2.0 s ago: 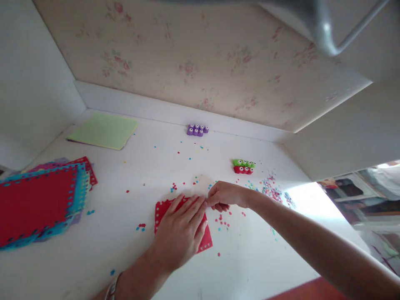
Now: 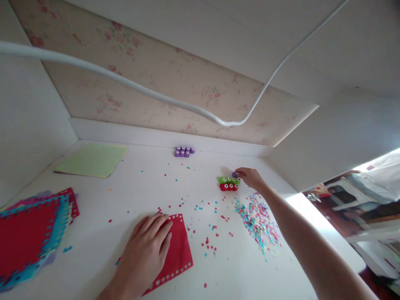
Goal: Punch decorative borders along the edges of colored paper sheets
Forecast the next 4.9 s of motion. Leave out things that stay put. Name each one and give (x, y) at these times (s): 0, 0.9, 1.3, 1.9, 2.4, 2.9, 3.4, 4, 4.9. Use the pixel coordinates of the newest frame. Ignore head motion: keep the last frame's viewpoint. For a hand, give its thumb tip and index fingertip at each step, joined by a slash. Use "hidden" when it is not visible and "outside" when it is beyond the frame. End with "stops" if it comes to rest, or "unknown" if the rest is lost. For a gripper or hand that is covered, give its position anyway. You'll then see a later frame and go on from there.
red paper sheet with punched border: (173, 251) (167, 258) (142, 291) (146, 284) (154, 284) (153, 287) (152, 291) (164, 290) (172, 277)
purple craft punch: (187, 153) (187, 157) (190, 190) (184, 220) (179, 235) (176, 238) (176, 244) (179, 247) (179, 246)
left hand: (168, 233)/(173, 222) (168, 240)/(168, 218) (164, 235)/(166, 233) (163, 239)/(166, 241) (166, 236)/(171, 238) (166, 236)/(171, 240) (168, 238)/(172, 245) (171, 264)/(170, 241) (172, 267)/(176, 239)
right hand: (239, 174)/(234, 174) (189, 159)/(184, 156) (192, 188)/(190, 184) (190, 221)/(184, 213) (184, 235)/(180, 224) (181, 240)/(178, 227) (180, 248)/(176, 236) (182, 239)/(191, 244) (181, 245)/(199, 255)

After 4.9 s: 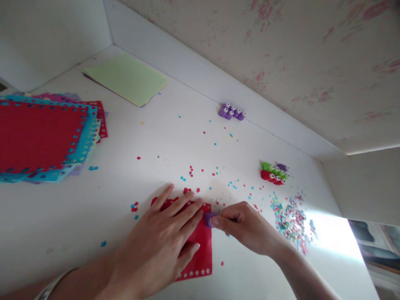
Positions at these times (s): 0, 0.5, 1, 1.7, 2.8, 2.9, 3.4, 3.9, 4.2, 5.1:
red paper sheet with punched border: (191, 240) (190, 241) (178, 236) (182, 240) (181, 231) (181, 231) (181, 231) (181, 231) (172, 231) (174, 237)
purple craft punch: (210, 220) (209, 219) (213, 221) (219, 224) (291, 165) (287, 164) (279, 164) stops
purple craft punch: (229, 114) (229, 114) (229, 114) (229, 114) (229, 114) (229, 114) (229, 114) (229, 114) (231, 123) (217, 207)
left hand: (200, 240)/(210, 212) (203, 239)/(212, 212) (220, 251)/(232, 230) (198, 238)/(207, 218) (193, 219)/(204, 207) (193, 218)/(204, 206) (193, 218)/(204, 206) (187, 214)/(188, 200) (179, 206)/(189, 194) (198, 214)/(192, 216)
right hand: (212, 219)/(230, 239) (212, 217)/(236, 231) (225, 225)/(235, 235) (230, 231)/(238, 250) (303, 166)/(295, 163) (298, 165)/(291, 163) (293, 165)/(283, 161) (236, 123)/(233, 110) (232, 124)/(231, 119) (224, 222)/(224, 205)

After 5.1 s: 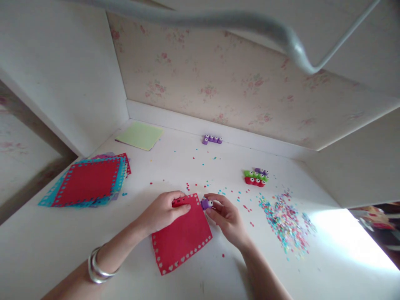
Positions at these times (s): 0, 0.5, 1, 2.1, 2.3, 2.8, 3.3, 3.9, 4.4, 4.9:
red paper sheet with punched border: (181, 233) (179, 236) (178, 238) (177, 241) (177, 244) (186, 250) (193, 244) (195, 243) (192, 248) (184, 250)
purple craft punch: (206, 204) (205, 206) (204, 211) (203, 214) (201, 217) (204, 222) (204, 223) (205, 221) stops
left hand: (190, 206)/(189, 210) (192, 205)/(191, 209) (192, 204)/(191, 210) (191, 206)/(193, 209) (193, 209)/(194, 214) (195, 214)/(200, 208) (201, 237)/(202, 212) (201, 233)/(203, 210) (203, 234)/(203, 212) (205, 235)/(202, 212)
right hand: (209, 210)/(208, 200) (208, 214)/(206, 205) (210, 216)/(207, 212) (209, 219)/(204, 211) (207, 221)/(202, 218) (211, 226)/(207, 220) (206, 223)/(224, 237) (206, 223)/(224, 234) stops

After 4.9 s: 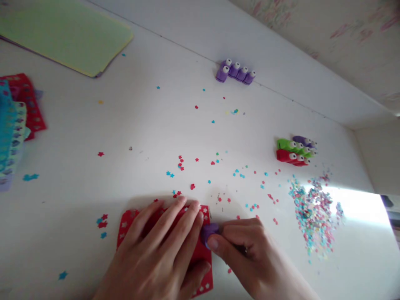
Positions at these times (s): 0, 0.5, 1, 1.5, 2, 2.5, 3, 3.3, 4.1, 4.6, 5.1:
red paper sheet with punched border: (169, 253) (165, 258) (169, 265) (165, 267) (164, 267) (155, 277) (158, 282) (157, 293) outside outside outside
purple craft punch: (211, 235) (210, 237) (208, 239) (205, 243) (205, 243) hidden hidden hidden (217, 287) (213, 283) (215, 274)
left hand: (205, 258)/(204, 216) (211, 263)/(209, 218) (205, 255)/(207, 217) (203, 260)/(207, 219) (202, 259)/(206, 220) (209, 269)/(234, 251) (199, 259)/(226, 242) (208, 268)/(229, 252) (215, 296)/(236, 285) (193, 279)/(217, 251) (189, 299)/(202, 268)
right hand: (210, 237)/(240, 265) (208, 237)/(239, 266) (208, 237)/(242, 264) (207, 240)/(226, 271) (206, 239)/(232, 270) (221, 249)/(227, 271) (220, 244)/(216, 260) (220, 244)/(211, 245) (220, 262)/(225, 285) (244, 272)/(248, 290) (211, 282)/(213, 248)

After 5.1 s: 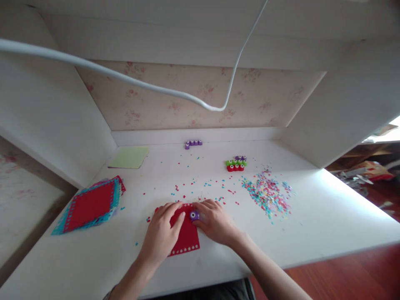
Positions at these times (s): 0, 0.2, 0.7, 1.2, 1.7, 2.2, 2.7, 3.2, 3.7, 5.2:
red paper sheet with punched border: (183, 230) (183, 211) (184, 187) (180, 193) (180, 201) (182, 202) (184, 203) stops
purple craft punch: (194, 216) (197, 204) (200, 190) (198, 195) (198, 200) (199, 199) (211, 188) (235, 155) (234, 158) (234, 159)
purple craft punch: (187, 147) (187, 147) (187, 147) (187, 147) (187, 147) (187, 147) (187, 147) (187, 147) (187, 147) (205, 186)
left hand: (182, 213)/(184, 204) (181, 201)/(184, 195) (194, 195)/(196, 189) (194, 197)/(197, 193) (194, 200)/(196, 198) (191, 199)/(192, 190) (187, 200)/(189, 193) (188, 202)/(190, 195) (181, 196)/(182, 190) (181, 190)/(183, 188)
right hand: (196, 223)/(192, 206) (198, 209)/(194, 199) (202, 193)/(199, 186) (201, 198)/(195, 192) (201, 202)/(195, 197) (201, 201)/(197, 194) (211, 188)/(210, 182) (237, 156)/(234, 153) (240, 155)/(230, 156) (206, 189)/(204, 183)

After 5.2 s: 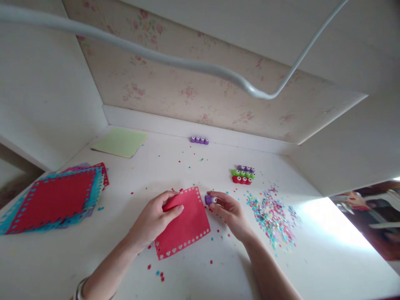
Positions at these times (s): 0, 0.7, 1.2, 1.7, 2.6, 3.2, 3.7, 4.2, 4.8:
red paper sheet with punched border: (182, 222) (183, 223) (182, 225) (181, 227) (187, 227) (190, 229) (191, 228) (190, 226) (184, 225)
purple craft punch: (210, 200) (208, 203) (207, 205) (205, 209) (200, 213) (197, 212) (197, 210) (199, 210) hidden
left hand: (183, 203)/(184, 199) (184, 205)/(184, 199) (184, 206)/(184, 201) (185, 210)/(186, 203) (192, 225)/(192, 208) (194, 228)/(193, 212) (193, 226)/(192, 211) (200, 225)/(199, 205) (207, 225)/(212, 208)
right hand: (212, 205)/(210, 196) (209, 211)/(207, 201) (210, 212)/(206, 202) (207, 215)/(202, 207) (204, 213)/(216, 219) (201, 212)/(220, 223) (200, 212)/(219, 224) (204, 214)/(218, 225) (209, 216)/(217, 225)

